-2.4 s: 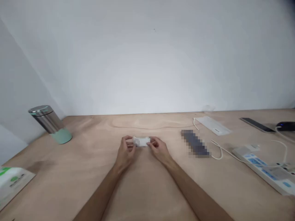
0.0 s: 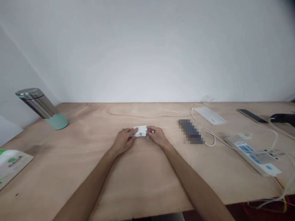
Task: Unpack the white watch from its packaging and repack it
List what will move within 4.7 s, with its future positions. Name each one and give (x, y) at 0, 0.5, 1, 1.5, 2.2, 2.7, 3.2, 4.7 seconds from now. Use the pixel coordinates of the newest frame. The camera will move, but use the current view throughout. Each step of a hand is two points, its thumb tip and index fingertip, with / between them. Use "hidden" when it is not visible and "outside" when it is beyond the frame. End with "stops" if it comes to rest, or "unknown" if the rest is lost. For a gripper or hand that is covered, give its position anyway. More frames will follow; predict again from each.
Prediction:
clear plastic pouch with white label: (141, 131) (139, 131) (133, 129) (133, 129) (131, 127) stops
white watch: hidden hidden (147, 128) (145, 126) (141, 131) (140, 130) (142, 132) (140, 134)
left hand: (134, 136)/(138, 128) (132, 136)/(136, 129) (126, 134)/(129, 129) (129, 133)/(129, 123) (137, 136)/(138, 129) (136, 134)/(137, 132) (140, 138)/(139, 131) (136, 131)/(134, 135)
right hand: (147, 132)/(145, 128) (148, 131)/(147, 127) (151, 129)/(151, 126) (149, 128)/(148, 125) (144, 130)/(142, 130) (142, 133)/(143, 128) (144, 130)/(146, 130) (140, 132)/(140, 130)

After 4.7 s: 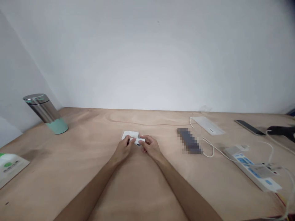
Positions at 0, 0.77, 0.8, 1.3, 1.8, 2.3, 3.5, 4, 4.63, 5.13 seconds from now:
clear plastic pouch with white label: (130, 134) (130, 134) (130, 134) (132, 133) (132, 135) (135, 135) (139, 139) (138, 140) (138, 140) (137, 142)
white watch: (139, 141) (137, 140) (137, 139) (144, 136) (144, 136) (147, 134) hidden hidden hidden hidden
left hand: (135, 138)/(133, 142) (132, 136)/(133, 142) (132, 136)/(133, 141) (134, 141)/(132, 132) (129, 139)/(129, 132) (131, 141)/(131, 129) (138, 145)/(133, 143) (138, 146)/(139, 138) stops
right hand: (140, 140)/(139, 137) (139, 140)/(137, 137) (140, 139)/(138, 136) (149, 134)/(147, 134) (148, 135)/(150, 132) (150, 133)/(151, 133) (148, 136)/(147, 136) (146, 138)/(145, 138) (144, 140)/(145, 141) unknown

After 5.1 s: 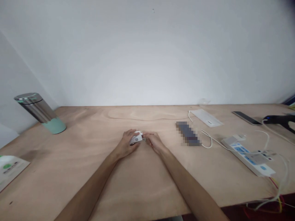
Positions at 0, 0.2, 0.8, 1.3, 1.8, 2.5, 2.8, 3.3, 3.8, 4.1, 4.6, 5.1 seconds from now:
clear plastic pouch with white label: (136, 138) (137, 137) (138, 136) (136, 134) (136, 133) (135, 133) (135, 132) (135, 132) (135, 132) (137, 132) stops
left hand: (138, 143)/(140, 134) (136, 143)/(141, 133) (131, 146)/(138, 134) (130, 140)/(135, 133) (133, 138)/(135, 132) (133, 136)/(133, 131) (133, 136)/(132, 129) (133, 134)/(131, 129) (133, 133)/(130, 129) (134, 135)/(133, 131) (136, 134)/(135, 130) (137, 134)/(135, 131)

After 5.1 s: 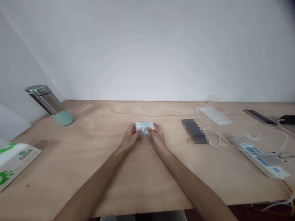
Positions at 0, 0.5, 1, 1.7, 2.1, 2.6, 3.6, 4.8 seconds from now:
left hand: (142, 129)/(140, 126) (141, 129)/(138, 125) (137, 136)/(141, 125) (135, 134)/(137, 129) (135, 131)/(137, 125) (136, 131)/(135, 122) (138, 131)/(139, 126) (139, 132)/(143, 128)
right hand: (148, 127)/(151, 123) (148, 127)/(148, 125) (149, 126)/(154, 123) (153, 131)/(149, 128) (150, 129)/(150, 127) (152, 127)/(151, 127) (150, 129)/(152, 127) (157, 129)/(154, 125)

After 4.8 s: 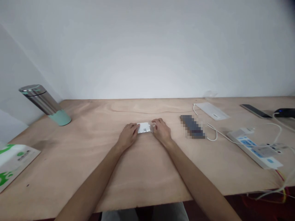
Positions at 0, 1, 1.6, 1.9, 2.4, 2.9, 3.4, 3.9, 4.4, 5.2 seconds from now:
clear plastic pouch with white label: (144, 128) (143, 128) (141, 132) (138, 131) (131, 129) (123, 126) stops
left hand: (137, 129)/(141, 126) (135, 129)/(139, 125) (145, 137)/(144, 124) (143, 137)/(141, 125) (135, 132)/(133, 122) (139, 130)/(138, 124) (139, 129)/(140, 128) (142, 131)/(139, 132) (143, 131)/(142, 125) (145, 134)/(147, 128)
right hand: (156, 126)/(152, 122) (148, 129)/(146, 125) (144, 132)/(140, 129) (145, 129)/(144, 126) (148, 127)/(147, 124) (147, 125)/(145, 126) (144, 128)/(144, 128) (145, 128)/(146, 130) (145, 127)/(145, 132) (149, 124)/(149, 127)

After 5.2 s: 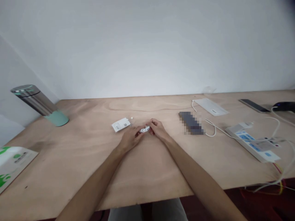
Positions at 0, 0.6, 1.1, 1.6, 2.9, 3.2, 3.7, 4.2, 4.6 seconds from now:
white watch: (145, 130) (141, 125) (140, 125) (141, 127) (141, 125) (142, 126) (144, 133) (138, 125) (138, 126)
left hand: (143, 132)/(145, 126) (139, 128)/(139, 125) (139, 127)/(139, 124) (139, 127)/(138, 124) (137, 129)/(138, 128) (140, 131)/(139, 130) (144, 135)/(145, 130) (139, 124)/(136, 130) (138, 124)/(135, 122)
right hand: (148, 122)/(148, 125) (146, 127)/(144, 124) (145, 125)/(144, 126) (147, 125)/(145, 125) (144, 123)/(144, 124) (145, 122)/(146, 121) (144, 125)/(144, 126) (142, 127)/(141, 126) (143, 124)/(142, 125)

